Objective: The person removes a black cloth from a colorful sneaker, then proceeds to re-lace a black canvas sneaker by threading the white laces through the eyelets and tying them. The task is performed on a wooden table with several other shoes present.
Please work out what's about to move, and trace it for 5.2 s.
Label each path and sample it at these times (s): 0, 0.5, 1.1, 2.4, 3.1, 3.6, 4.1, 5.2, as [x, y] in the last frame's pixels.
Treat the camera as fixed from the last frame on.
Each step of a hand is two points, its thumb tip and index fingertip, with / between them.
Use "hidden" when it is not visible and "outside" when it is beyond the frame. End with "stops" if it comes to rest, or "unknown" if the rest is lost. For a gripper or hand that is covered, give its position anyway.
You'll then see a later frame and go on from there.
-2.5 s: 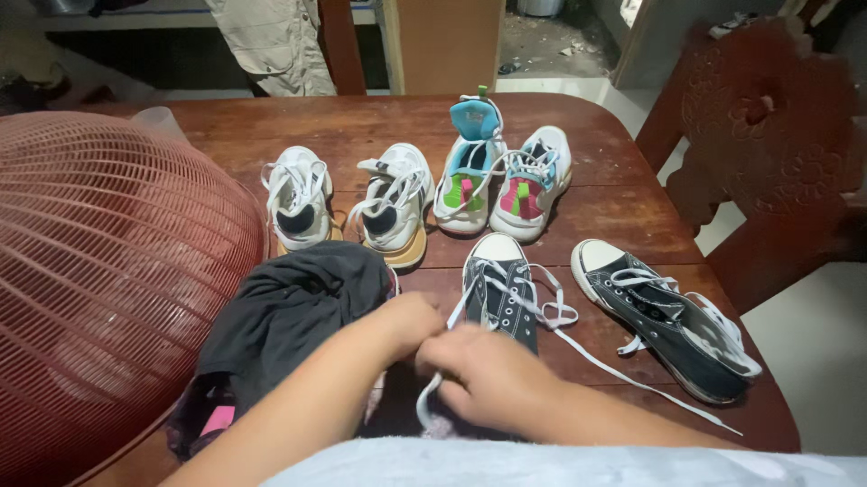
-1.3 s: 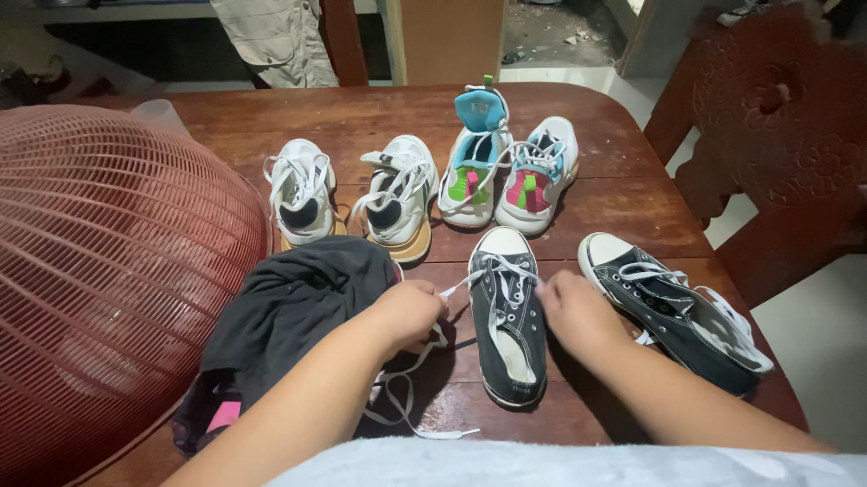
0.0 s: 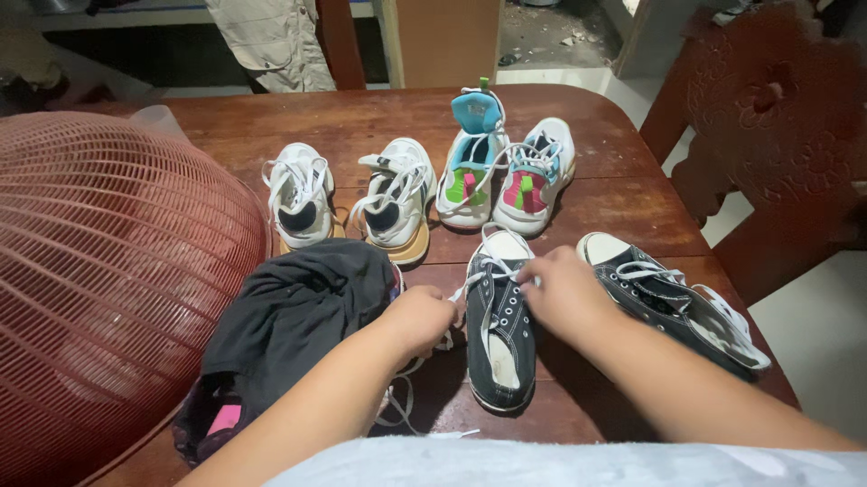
black canvas sneaker: [500, 321] [500, 321] [501, 323] [509, 335] [509, 335] [509, 335] [509, 335] [508, 353]
white shoelace: [493, 273] [494, 271] [499, 275] [518, 285] [515, 282] [516, 285] [508, 283] [515, 303]
left hand: [451, 312]/[452, 320] [450, 314]/[450, 323] [454, 312]/[452, 321] [430, 298]/[437, 305] [426, 299]/[428, 305] [409, 288]/[418, 299] [413, 291]/[422, 299] [415, 291]/[423, 297]
right hand: [523, 288]/[522, 275] [535, 290]/[543, 288] [524, 317]/[529, 304] [555, 335]/[555, 342] [546, 298]/[570, 273] [607, 313]/[630, 319] [541, 298]/[559, 292] [577, 311]/[575, 317]

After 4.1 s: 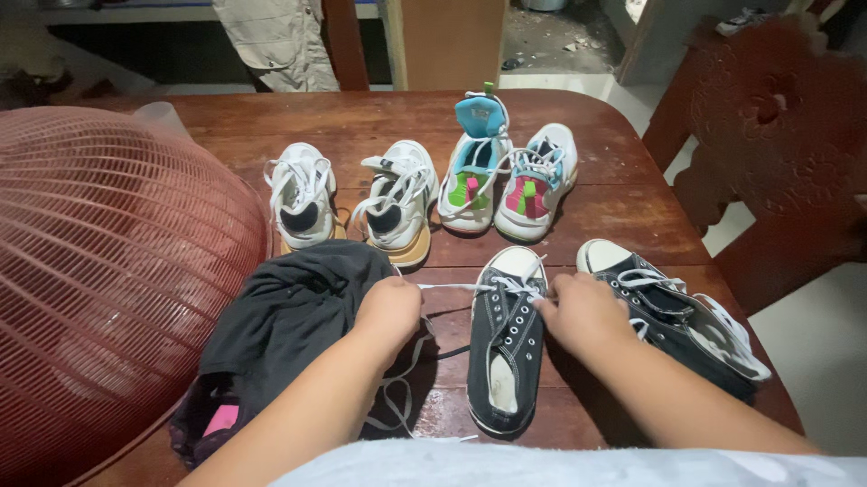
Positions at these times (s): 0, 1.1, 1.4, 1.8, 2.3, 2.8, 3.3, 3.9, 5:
black canvas sneaker: [508, 340] [508, 357] [509, 359] [507, 356] [508, 353] [500, 354] [498, 354] [501, 353] [506, 327]
white shoelace: [508, 287] [515, 307] [515, 309] [516, 307] [499, 307] [491, 311] [488, 311] [485, 309] [484, 293]
left hand: [413, 293]/[422, 302] [415, 294]/[423, 300] [416, 296]/[425, 302] [443, 295]/[416, 267] [477, 327]/[483, 318] [477, 330]/[485, 325] [469, 317]/[476, 322] [474, 325]/[469, 320] [457, 347]/[445, 340]
right hand: [541, 302]/[559, 297] [577, 315]/[575, 322] [544, 339]/[564, 346] [572, 350]/[585, 347] [518, 317]/[516, 316] [500, 318]/[506, 318] [492, 319]/[498, 319] [485, 337]/[497, 312] [507, 321]/[519, 317]

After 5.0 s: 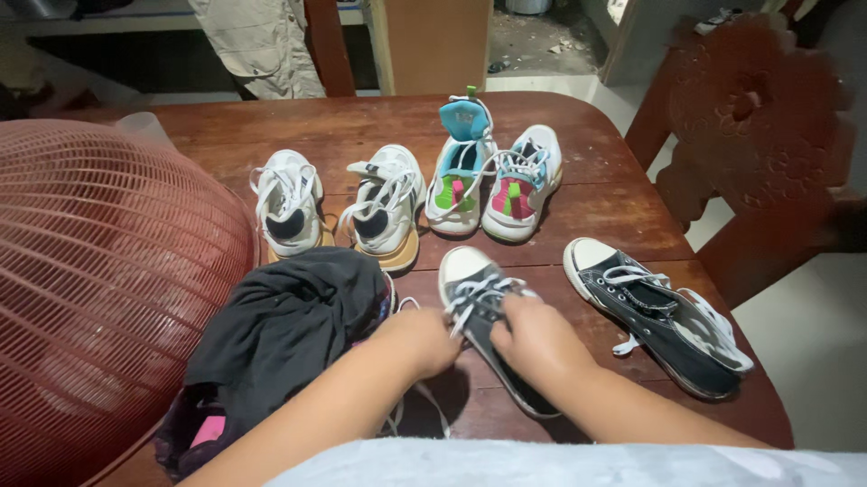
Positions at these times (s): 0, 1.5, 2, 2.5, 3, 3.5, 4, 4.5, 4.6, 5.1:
black canvas sneaker: [496, 329] [515, 330] [510, 335] [516, 344] [516, 344] [516, 344] [516, 344] [515, 330] [515, 332] [544, 333]
white shoelace: [475, 296] [483, 295] [476, 303] [457, 308] [470, 373] [469, 306] [470, 331] [473, 299] [473, 299] [534, 294]
left hand: [450, 350]/[437, 344] [455, 288]/[438, 296] [452, 234]/[462, 254] [417, 226]/[430, 228] [507, 293]/[496, 286] [401, 291]/[385, 294] [490, 291]/[470, 294] [441, 252]/[438, 258] [451, 247]/[451, 261] [528, 286]/[524, 303]
right hand: [498, 323]/[510, 318] [521, 331]/[531, 305] [515, 304]/[526, 294] [465, 335]/[457, 349] [487, 319]/[487, 328] [518, 311]/[531, 325] [485, 311]/[491, 315] [523, 351]/[533, 303] [529, 345]/[534, 302] [555, 303]/[553, 308]

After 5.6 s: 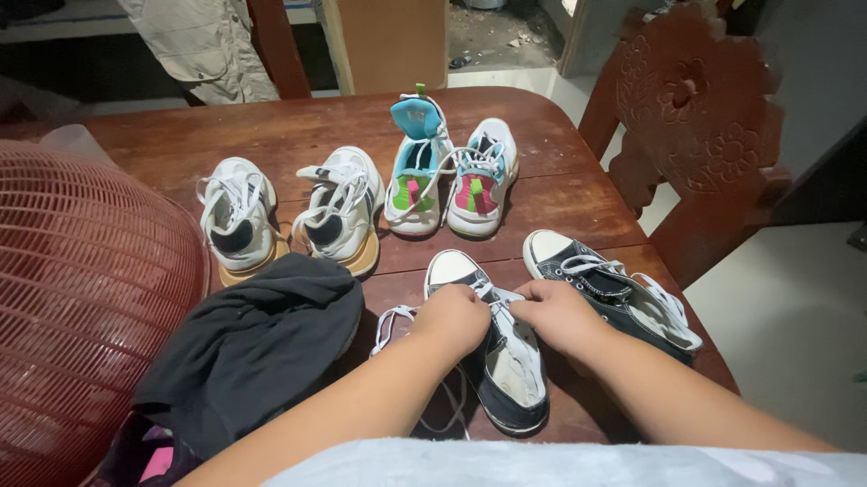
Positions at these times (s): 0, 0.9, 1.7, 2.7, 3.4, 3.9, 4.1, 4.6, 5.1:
black canvas sneaker: [494, 342] [496, 341] [495, 340] [484, 347] [477, 348] [478, 347] [479, 349] [482, 350] [477, 356]
white shoelace: [488, 298] [490, 298] [493, 297] [492, 301] [496, 309] [505, 297] [507, 299] [488, 308] [455, 310]
left hand: [480, 304]/[478, 309] [485, 299]/[477, 305] [487, 305]/[478, 312] [472, 325]/[433, 294] [451, 323]/[414, 300] [447, 328]/[407, 300] [445, 331]/[409, 307] [453, 338]/[442, 337] [451, 344]/[455, 342]
right hand: [511, 308]/[507, 311] [509, 316]/[502, 313] [509, 314]/[502, 315] [545, 282]/[547, 283] [542, 286]/[541, 299] [614, 269]/[630, 280] [668, 275]/[683, 265] [636, 238]/[646, 208] [468, 310]/[464, 321]

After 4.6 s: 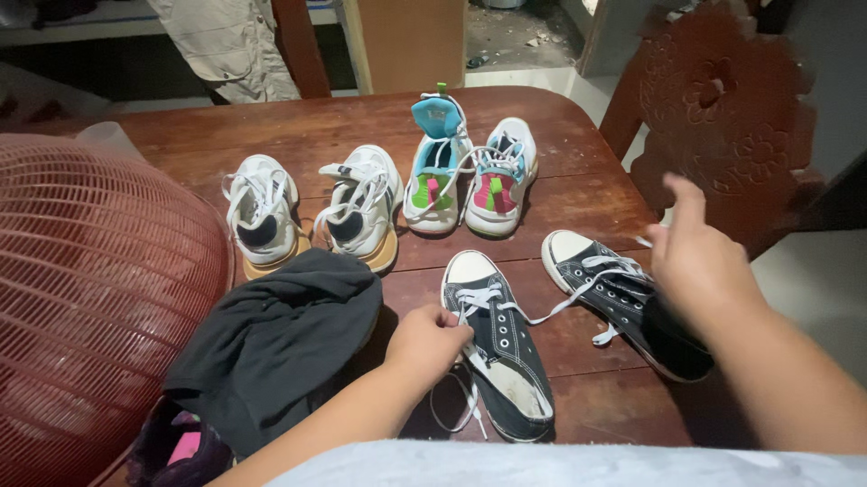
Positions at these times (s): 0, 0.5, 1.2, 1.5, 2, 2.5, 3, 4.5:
white shoelace: [504, 304] [470, 306] [480, 309] [480, 300] [487, 309] [477, 305] [472, 316] [472, 318]
left hand: [469, 333]/[457, 332] [467, 339]/[470, 337] [475, 330]/[468, 328] [494, 341]/[485, 333] [479, 320]/[478, 323] [460, 313]/[454, 305] [462, 345]/[467, 339] [460, 345]/[465, 336]
right hand: [654, 235]/[665, 206] [484, 305]/[480, 317] [520, 296]/[506, 300] [484, 296]/[483, 301] [519, 288]/[547, 312] [491, 316]/[500, 330] [487, 328]/[479, 327] [488, 323]/[483, 323]

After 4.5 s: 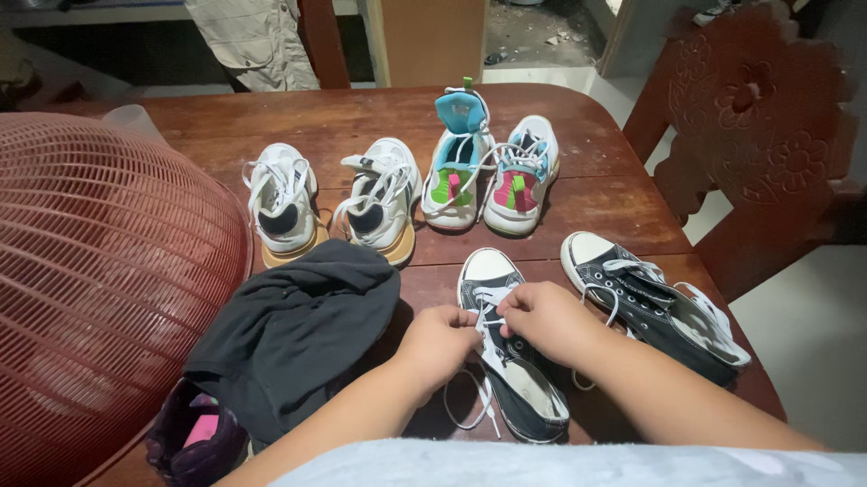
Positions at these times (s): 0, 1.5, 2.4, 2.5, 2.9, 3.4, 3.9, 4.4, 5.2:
black canvas sneaker: [511, 348] [503, 326] [506, 337] [506, 337] [507, 332] [500, 321] [513, 349] [521, 343] [526, 341]
white shoelace: [490, 311] [489, 301] [486, 310] [481, 314] [476, 310] [474, 319] [482, 314] [469, 259] [473, 275]
left hand: [480, 336]/[484, 328] [460, 342]/[441, 350] [463, 362]/[455, 364] [424, 372]/[413, 358] [432, 337]/[423, 333] [466, 316]/[460, 324] [468, 321]/[456, 341] [406, 197]/[406, 213] [378, 94]/[397, 122]
right hand: [509, 316]/[503, 317] [469, 381]/[467, 374] [449, 435]/[430, 417] [459, 409]/[428, 381] [463, 405]/[454, 387] [498, 362]/[483, 328] [509, 290]/[508, 286] [522, 301]/[530, 303] [538, 340]/[544, 287]

